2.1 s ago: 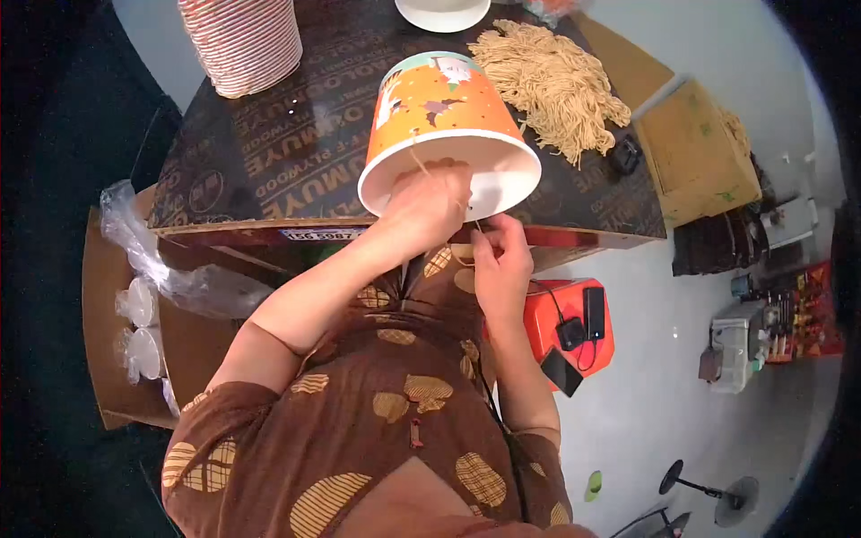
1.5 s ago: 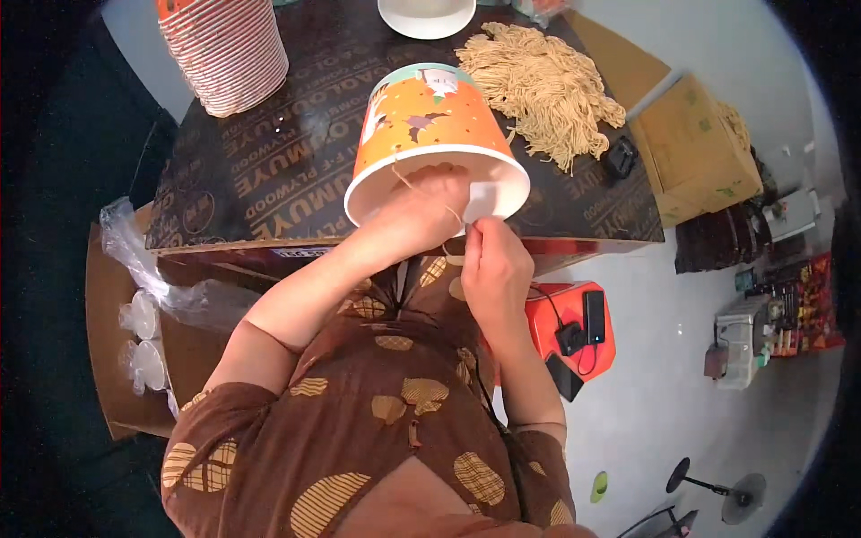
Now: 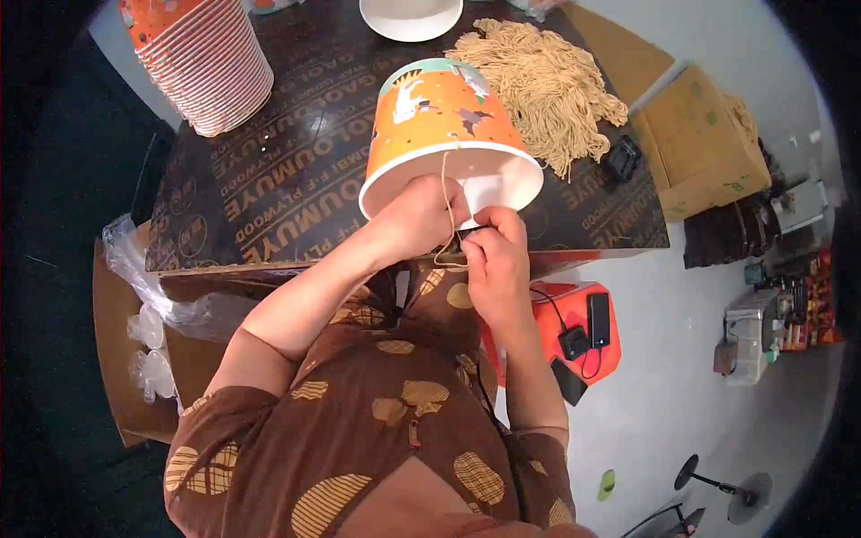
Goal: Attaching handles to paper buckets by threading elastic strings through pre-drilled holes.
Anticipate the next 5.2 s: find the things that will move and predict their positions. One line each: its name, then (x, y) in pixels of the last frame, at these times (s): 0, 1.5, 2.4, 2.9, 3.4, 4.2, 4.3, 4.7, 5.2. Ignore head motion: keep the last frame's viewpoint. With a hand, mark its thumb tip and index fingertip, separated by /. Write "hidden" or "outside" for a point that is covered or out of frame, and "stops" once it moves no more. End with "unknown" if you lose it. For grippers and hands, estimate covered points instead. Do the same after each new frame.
orange Halloween paper bucket: (448, 141) (429, 139) (407, 141) stops
beige elastic string: (451, 226) (434, 233) (422, 239) (418, 246) (417, 238) (410, 242) (409, 242) (397, 247) (412, 243)
left hand: (461, 213)/(452, 220) (442, 220)/(439, 224) (434, 221)/(435, 219) (434, 224)/(437, 220) (428, 219)/(430, 206) (437, 215)/(429, 202) (436, 215)/(428, 202) (428, 214)/(423, 213) (425, 201)/(419, 207)
right hand: (469, 243)/(475, 241) (461, 227)/(464, 216) (464, 232)/(467, 223) (453, 221)/(455, 207) (450, 219)/(455, 194) (459, 212)/(451, 195) (458, 212)/(454, 202) (454, 219)/(457, 218) (455, 239)/(457, 233)

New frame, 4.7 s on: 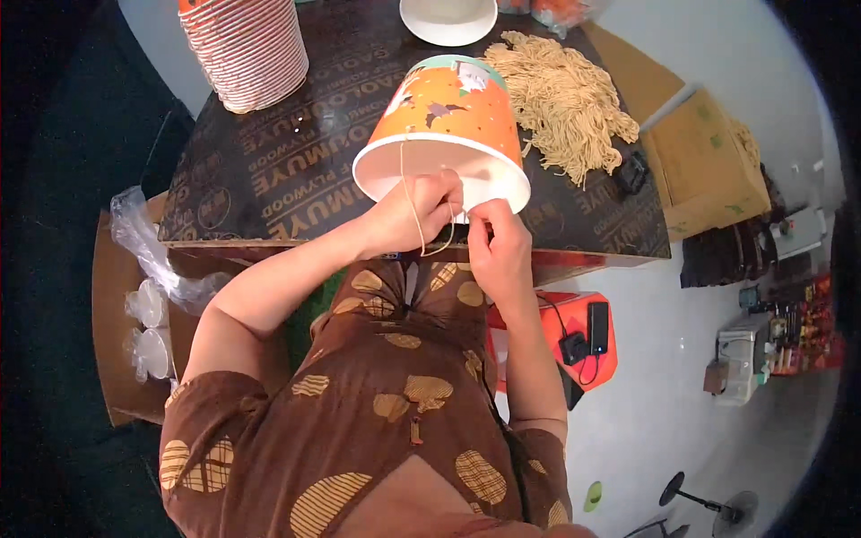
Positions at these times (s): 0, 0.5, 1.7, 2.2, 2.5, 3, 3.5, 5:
beige elastic string: (421, 237) (434, 235) (430, 216) (436, 218) (439, 218) (445, 211) (463, 204) (464, 205)
left hand: (454, 208)/(449, 207) (450, 196)/(444, 202) (468, 199)/(458, 208) (477, 206)/(461, 212) (471, 209)/(460, 217) (469, 195)/(463, 211) (466, 200)/(468, 213) (465, 216)/(466, 216)
right hand: (478, 215)/(481, 214) (476, 234)/(480, 228) (476, 230)/(480, 229) (479, 225)/(479, 229) (479, 229)/(482, 228) (447, 237)/(460, 217) (474, 252)/(474, 248) (472, 232)/(480, 236)

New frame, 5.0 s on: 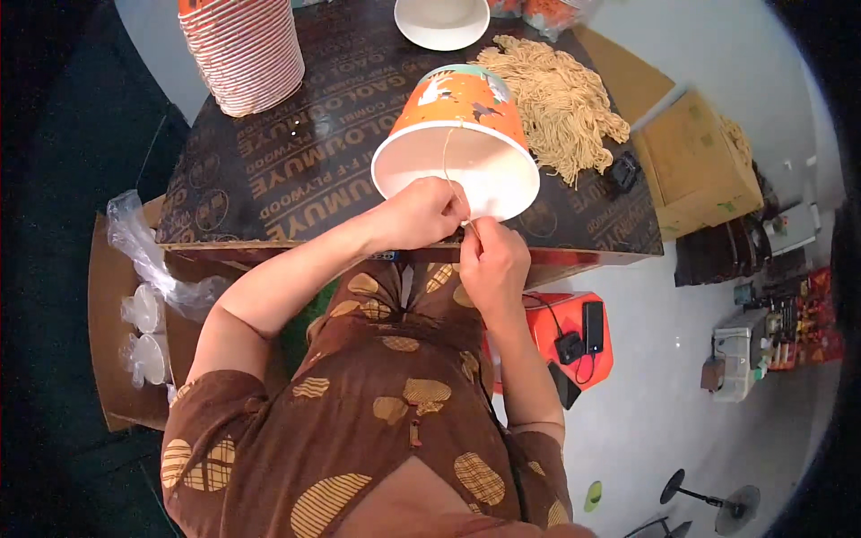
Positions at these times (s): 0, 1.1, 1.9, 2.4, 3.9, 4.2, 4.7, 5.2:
orange Halloween paper bucket: (456, 141) (450, 148) (456, 157) (455, 157) (465, 157) (469, 158) (476, 158) (477, 157)
beige elastic string: (460, 206) (448, 228) (458, 233) (456, 232) (458, 220) (459, 218) (465, 222) (464, 222)
left hand: (461, 217)/(462, 217) (456, 228)/(455, 231) (471, 234)/(469, 237) (470, 231)/(468, 233) (453, 235)/(458, 233) (455, 234)/(457, 232) (459, 229)/(462, 228) (455, 241)/(454, 236)
right hand: (468, 232)/(476, 236) (475, 248)/(483, 235) (478, 250)/(484, 235) (474, 245)/(480, 235) (473, 238)/(477, 233) (467, 244)/(472, 238) (470, 239)/(470, 237) (471, 238)/(467, 239)

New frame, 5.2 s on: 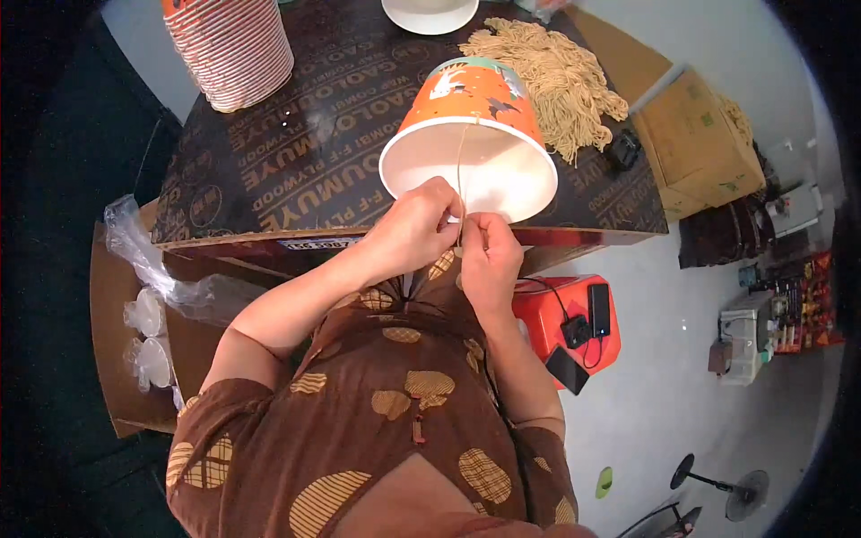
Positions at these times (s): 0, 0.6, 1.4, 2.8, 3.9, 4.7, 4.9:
orange Halloween paper bucket: (471, 137) (456, 136) (475, 148) (118, 19) (141, 56) (205, 162) (206, 159)
beige elastic string: (461, 204) (453, 208) (434, 216) hidden hidden (226, 126) (226, 126)
left hand: (453, 224)/(451, 218) (446, 204)/(445, 205) (420, 226)/(407, 231) unknown
right hand: (469, 220)/(465, 222) (467, 237)/(470, 233) (499, 206)/(502, 218) (529, 172)/(524, 161) stops

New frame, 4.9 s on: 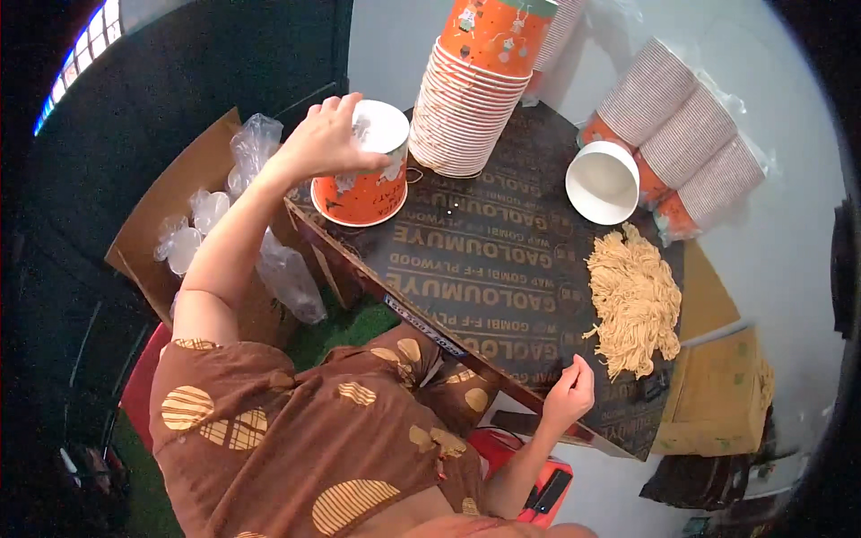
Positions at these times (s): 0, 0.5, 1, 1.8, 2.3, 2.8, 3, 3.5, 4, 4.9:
orange Halloween paper bucket: (363, 165) outside outside (487, 41) stops
orange Halloween paper bucket: (603, 183) (603, 183) (603, 183) (603, 183) (603, 183) (603, 182) (603, 182) (602, 183) (602, 196) (617, 208)

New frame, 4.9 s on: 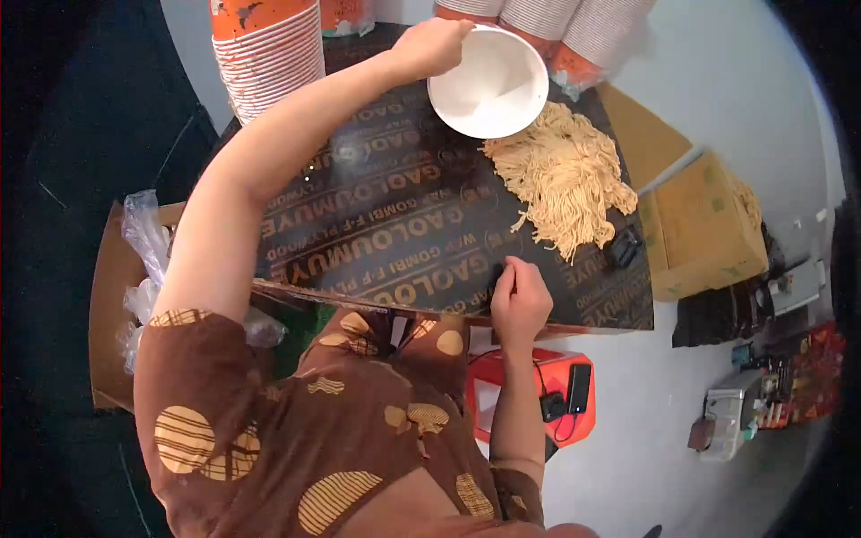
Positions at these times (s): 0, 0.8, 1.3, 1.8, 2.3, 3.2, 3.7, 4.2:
orange Halloween paper bucket: (488, 82) (419, 162) (425, 177) (446, 176) (439, 173) (448, 194) stops
beige elastic string: hidden hidden (528, 252) (484, 316) (502, 298) (492, 277) (491, 267) (492, 266)
left hand: (450, 42)/(466, 28) (355, 140)/(371, 132) (366, 151)/(366, 162) (347, 138)/(364, 107) (410, 207)/(413, 197) (405, 194)/(415, 178) (443, 195)/(468, 180) (458, 243)/(455, 239)
right hand: (511, 267)/(510, 258) (562, 240)/(563, 231) (536, 253)/(537, 254) (420, 351)/(422, 347) (475, 311)/(482, 324) (474, 272)/(479, 279) (472, 259)/(477, 265) (471, 257)/(482, 252)

